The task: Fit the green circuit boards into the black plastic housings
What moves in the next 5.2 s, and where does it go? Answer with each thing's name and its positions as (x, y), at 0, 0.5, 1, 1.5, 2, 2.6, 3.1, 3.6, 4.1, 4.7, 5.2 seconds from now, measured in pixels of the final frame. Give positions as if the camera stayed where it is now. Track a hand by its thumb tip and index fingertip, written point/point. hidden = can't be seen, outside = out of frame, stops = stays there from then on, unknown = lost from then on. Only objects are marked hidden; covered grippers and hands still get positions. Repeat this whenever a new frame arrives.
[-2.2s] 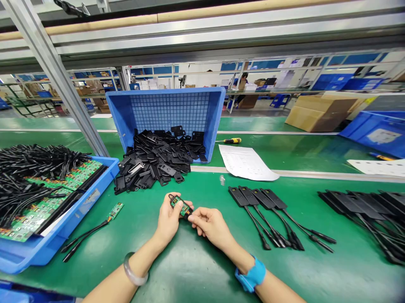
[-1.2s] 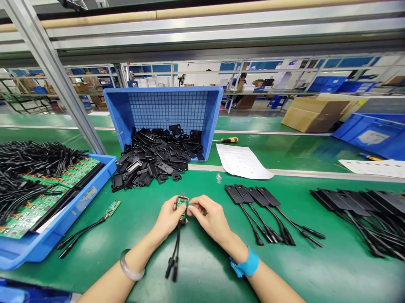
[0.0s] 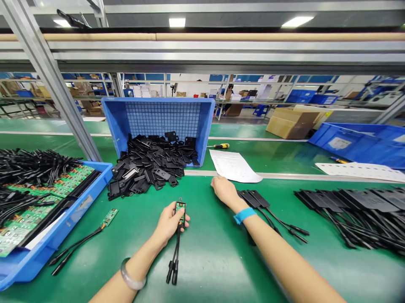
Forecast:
green circuit board with two black cables: (180, 216) (179, 213) (181, 211) (183, 229) (182, 239) hidden hidden hidden hidden hidden hidden
black plastic housing shell: (181, 206) (180, 205) (181, 202) (187, 209) (189, 214) (212, 196) (222, 200) stops
flat black plastic housing cover: hidden (178, 175) (190, 195) (189, 213) (189, 214) (212, 196) (222, 200) stops
green circuit board with two black cables: (108, 220) (108, 220) (108, 220) (108, 220) (108, 220) (108, 220) (108, 220) (129, 215) (197, 200) (189, 202) (189, 201)
left hand: (188, 207)/(186, 208) (190, 209)/(185, 207) (193, 216)/(187, 205) (200, 230)/(196, 212) (198, 224)/(196, 217) (200, 231)/(189, 199) (166, 218)/(170, 206) (129, 223)/(130, 212) (166, 184)/(168, 175) (145, 178)/(144, 173) (152, 178)/(153, 173)
right hand: (215, 184)/(214, 186) (179, 177)/(177, 176) (199, 191)/(200, 191) (196, 205)/(196, 203) (195, 202)/(194, 209) (216, 203)/(217, 195) (192, 222)/(187, 221) (182, 231)/(175, 225) (198, 204)/(191, 207) (195, 206)/(193, 203) (198, 206)/(195, 205)

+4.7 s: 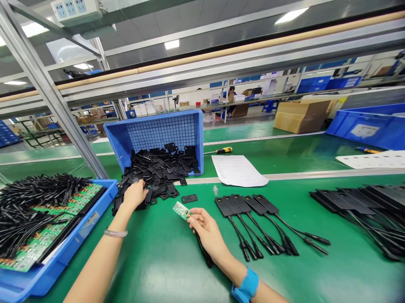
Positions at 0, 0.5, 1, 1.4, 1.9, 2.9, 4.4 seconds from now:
green circuit board with two black cables: (183, 212) (181, 211) (178, 216) (177, 217) (176, 224) (174, 223) (177, 225)
black plastic housing shell: hidden (152, 186) (173, 218) (173, 216) (171, 218) (170, 219) (178, 220)
left hand: (146, 190)/(145, 186) (150, 191)/(152, 185) (178, 223)/(177, 206) (178, 221)/(177, 203) (176, 214)/(174, 212) (176, 214)/(176, 212) (187, 230)/(185, 219)
right hand: (188, 216)/(189, 213) (189, 215)/(190, 215) (185, 219)/(189, 222) (183, 223)/(189, 224) (178, 232)/(187, 246) (178, 230)/(187, 241) (206, 187)/(209, 186)

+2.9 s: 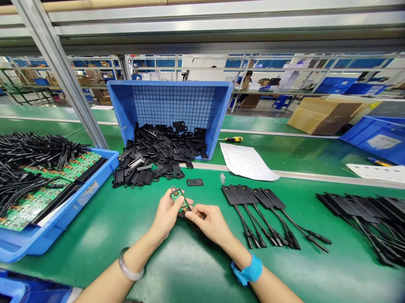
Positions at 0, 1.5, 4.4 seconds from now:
left hand: (186, 196)/(184, 194) (196, 212)/(191, 201) (187, 209)/(187, 194)
right hand: (186, 211)/(193, 223) (213, 173)/(217, 171) (208, 202)/(210, 193)

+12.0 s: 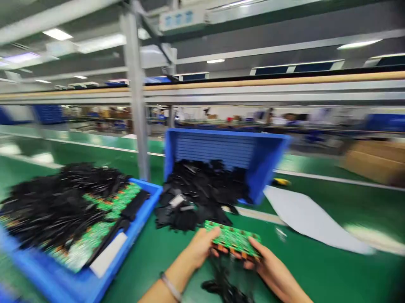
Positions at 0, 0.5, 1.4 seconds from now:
left hand: (225, 229)/(229, 241) (234, 239)/(230, 241) (233, 237)/(232, 239)

